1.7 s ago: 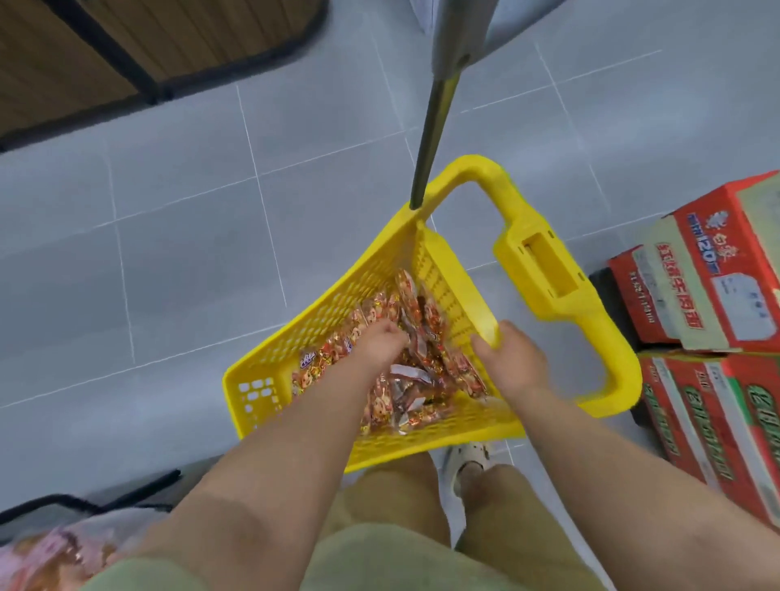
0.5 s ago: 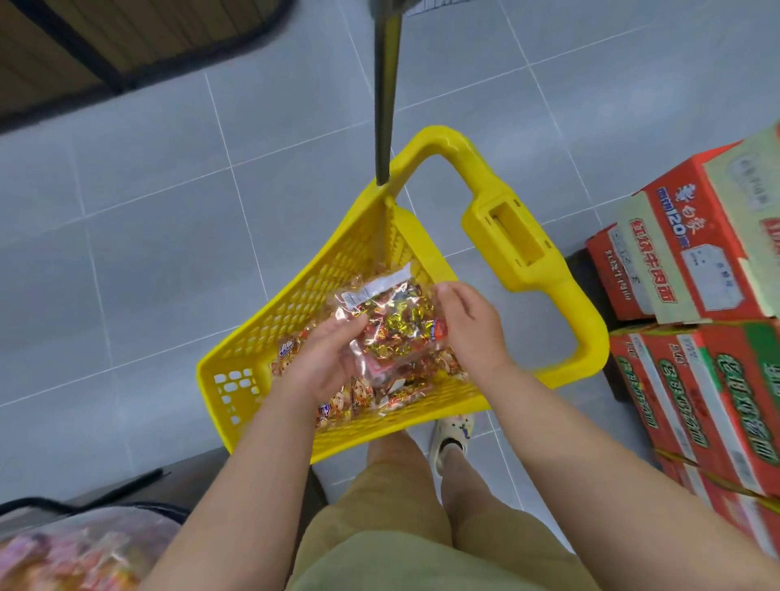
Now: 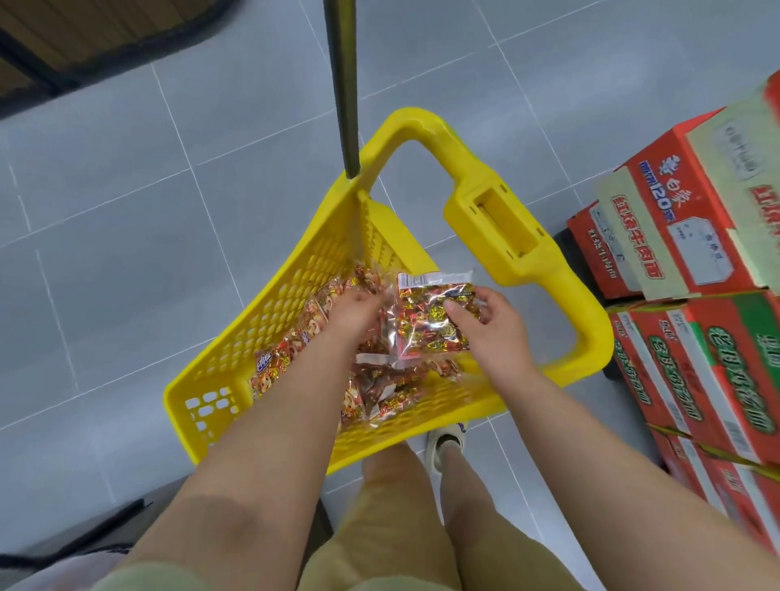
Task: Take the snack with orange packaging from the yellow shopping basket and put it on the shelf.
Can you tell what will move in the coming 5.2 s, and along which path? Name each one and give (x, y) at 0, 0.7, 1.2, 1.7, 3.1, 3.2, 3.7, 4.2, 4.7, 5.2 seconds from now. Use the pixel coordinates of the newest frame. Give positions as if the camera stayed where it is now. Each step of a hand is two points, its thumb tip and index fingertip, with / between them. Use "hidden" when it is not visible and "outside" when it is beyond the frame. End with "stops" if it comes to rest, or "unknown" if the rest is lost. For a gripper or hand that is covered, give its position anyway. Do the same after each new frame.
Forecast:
orange snack packet: (433, 317) (429, 318) (427, 307) (408, 317) (419, 297) (418, 297) (347, 415) outside outside outside
orange snack packet: (369, 305) (351, 316) (312, 321) (390, 313) (413, 289) (413, 290) (332, 408) outside outside outside
orange snack packet: hidden hidden hidden hidden (393, 357) (380, 368) outside outside outside outside
left hand: (383, 294)/(383, 307) (349, 339)/(343, 321) (280, 368)/(289, 347) (356, 344)/(359, 338) (404, 363)/(406, 356) (387, 369)/(384, 364) outside outside outside outside
right hand: (446, 300)/(465, 284) (440, 302)/(459, 285) (437, 298)/(436, 299) (444, 285)/(419, 292) (423, 287)/(428, 284) (425, 289)/(425, 283) (341, 411)/(340, 382) outside outside outside

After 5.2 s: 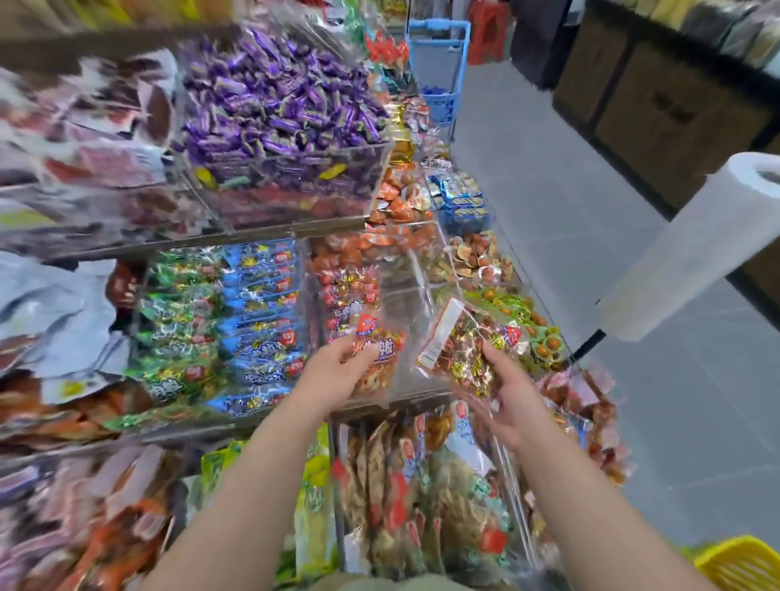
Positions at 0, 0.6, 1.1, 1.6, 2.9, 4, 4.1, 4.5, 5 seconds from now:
orange snack packet: (468, 353) (494, 317) (496, 326) (492, 332) (488, 329) (481, 331) (482, 336) (472, 343) (493, 341)
orange snack packet: (468, 347) (480, 327) (489, 335) (489, 343) (486, 340) (471, 335) (468, 340) (415, 338) (374, 349)
orange snack packet: (373, 356) (360, 353) (356, 346) (355, 336) (353, 328) (359, 352) stops
left hand: (377, 339)/(351, 331) (348, 363)/(329, 298) (362, 363)/(366, 327) (374, 357)/(362, 300) (368, 357)/(370, 291) (506, 383)/(465, 290) (485, 373)/(468, 296) (427, 331)/(430, 304) (379, 319)/(387, 313)
right hand: (475, 346)/(465, 349) (507, 304)/(496, 310) (509, 309)/(502, 312) (503, 320)/(495, 320) (497, 319)/(490, 322) (507, 305)/(477, 321) (498, 309)/(478, 324) (471, 339)/(496, 322) (492, 337)/(511, 331)

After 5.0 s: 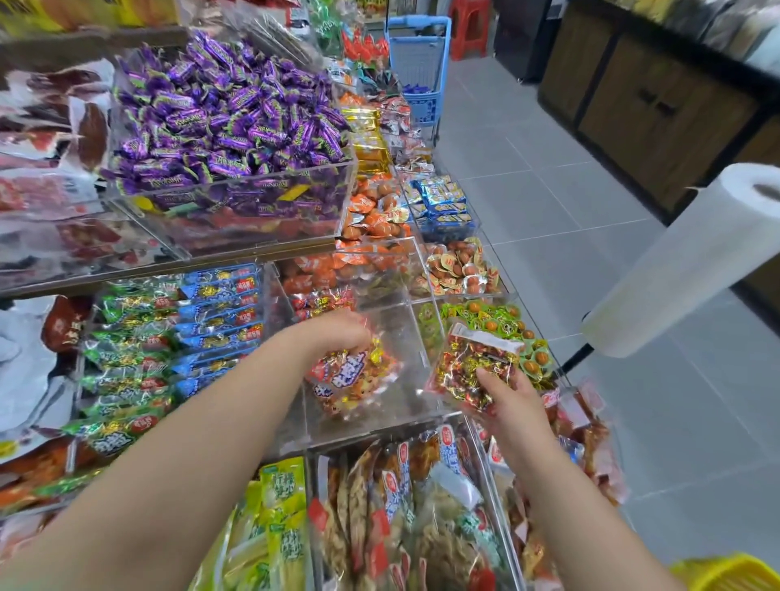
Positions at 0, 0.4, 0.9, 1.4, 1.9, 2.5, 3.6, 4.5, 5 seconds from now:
orange snack packet: (475, 370) (468, 363) (458, 352) (454, 348) (339, 392) (221, 392) (249, 375) (274, 361) (274, 361)
orange snack packet: (353, 373) (344, 387) (339, 389) (337, 391) (340, 391) stops
left hand: (352, 351)/(361, 341) (366, 412)/(360, 362) (337, 397)/(385, 359) (338, 400)/(386, 358) (370, 398)/(385, 349) (312, 349)/(300, 349) (288, 362)/(252, 307) (286, 363)/(262, 310) (286, 364)/(261, 309)
right hand: (473, 368)/(494, 357) (473, 370)/(493, 357) (467, 370)/(492, 354) (466, 369)/(476, 356) (404, 357)/(392, 351) (336, 367)/(340, 331) (330, 406)/(342, 327) (339, 318)/(340, 339) (349, 296)/(331, 313)

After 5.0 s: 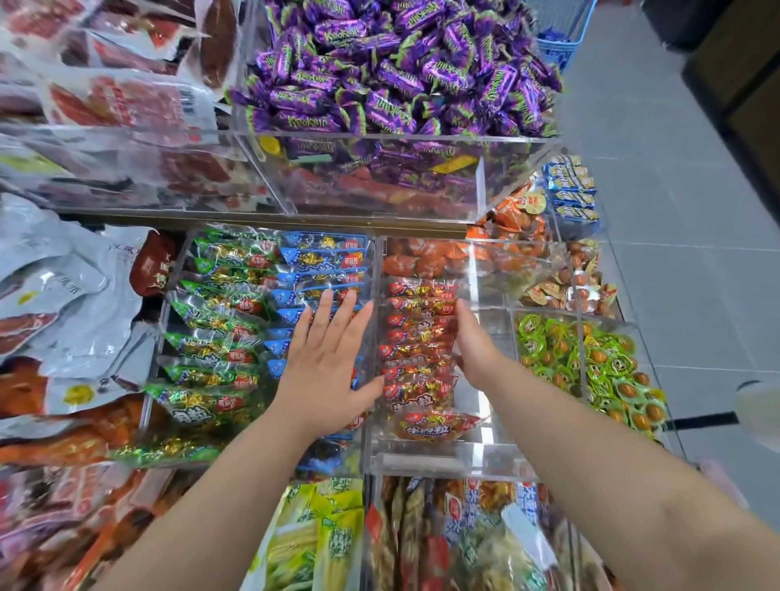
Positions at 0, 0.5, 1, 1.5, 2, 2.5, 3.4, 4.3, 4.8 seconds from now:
orange snack packet: (431, 425) (431, 425) (414, 420) (426, 431) (426, 431) (426, 431) hidden hidden hidden
left hand: (385, 371)/(367, 297) (384, 371)/(366, 298) (384, 371)/(366, 297) (385, 370)/(368, 298) (385, 371)/(368, 299) (382, 356)/(370, 298) outside outside outside
right hand: (459, 296)/(432, 310) (442, 337)/(471, 310) (419, 399)/(444, 361) (472, 334)/(446, 368) (479, 291)/(459, 302) (482, 329)/(472, 334) outside outside outside

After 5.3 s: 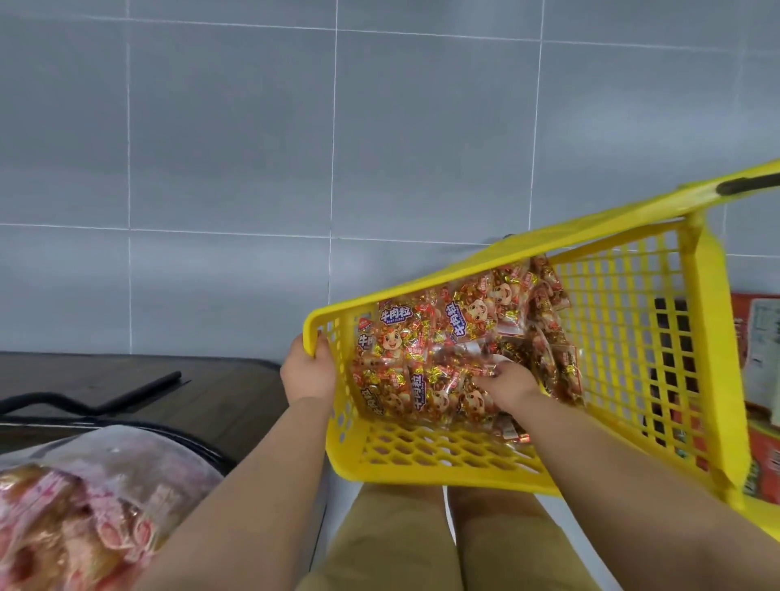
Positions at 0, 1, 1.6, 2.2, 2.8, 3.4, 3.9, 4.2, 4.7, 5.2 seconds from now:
orange snack packet: (463, 380) (362, 383) (332, 356) (353, 375) (345, 367) (347, 368) (312, 444) outside outside outside
orange snack packet: (405, 327) (405, 327) (414, 328) (423, 346) (356, 377) (358, 377) (324, 436) outside outside outside
orange snack packet: (470, 311) (470, 311) (470, 311) (470, 311) (473, 300) (495, 325) (473, 394) (386, 475) outside outside
left hand: (315, 332)/(324, 343) (358, 381)/(353, 368) (320, 354)/(315, 339) (337, 374)/(354, 356) (339, 368)/(338, 351) (342, 366)/(338, 347) (302, 456)/(288, 447) outside outside outside
right hand: (474, 372)/(490, 364) (399, 330)/(393, 339) (422, 340)/(443, 325) (430, 366)/(448, 330) (462, 319)/(479, 306) (479, 329)/(503, 308) (472, 411)/(504, 336) (404, 555)/(388, 447) outside outside

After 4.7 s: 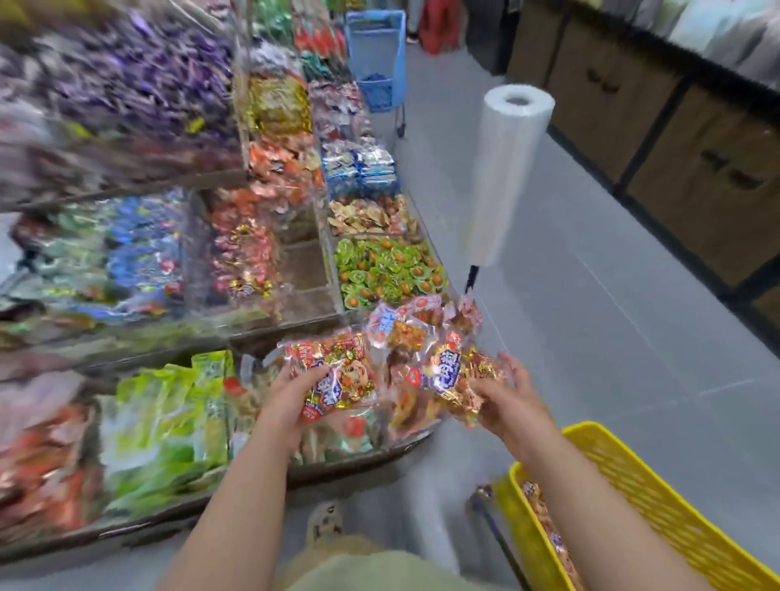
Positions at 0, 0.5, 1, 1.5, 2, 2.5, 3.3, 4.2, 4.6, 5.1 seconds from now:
orange snack packet: (330, 373) (122, 261) (113, 229) (129, 237) (136, 239) (137, 240) (135, 240) (133, 237) (166, 234) (201, 237)
orange snack packet: (336, 377) (126, 263) (117, 229) (132, 237) (139, 239) (140, 240) (138, 241) (136, 237) (175, 237) (256, 227)
orange snack packet: (458, 375) (250, 247) (227, 275) (233, 288) (221, 277) (220, 284) (213, 270) stops
left hand: (335, 371)/(324, 363) (117, 257)/(106, 251) (97, 224)/(101, 224) (115, 234)/(115, 234) (125, 235)/(123, 234) (127, 235)/(125, 231) (122, 235)/(122, 233) (125, 231)/(120, 228) (151, 225)/(160, 231) (192, 200)/(188, 211)
right hand: (470, 385)/(491, 358) (290, 273)/(304, 262) (266, 297)/(260, 284) (266, 305)/(252, 296) (251, 294)/(262, 285) (245, 300)/(249, 304) (241, 253)/(259, 284) (273, 236)/(254, 250) (269, 211)/(278, 214) (256, 222)/(269, 209)

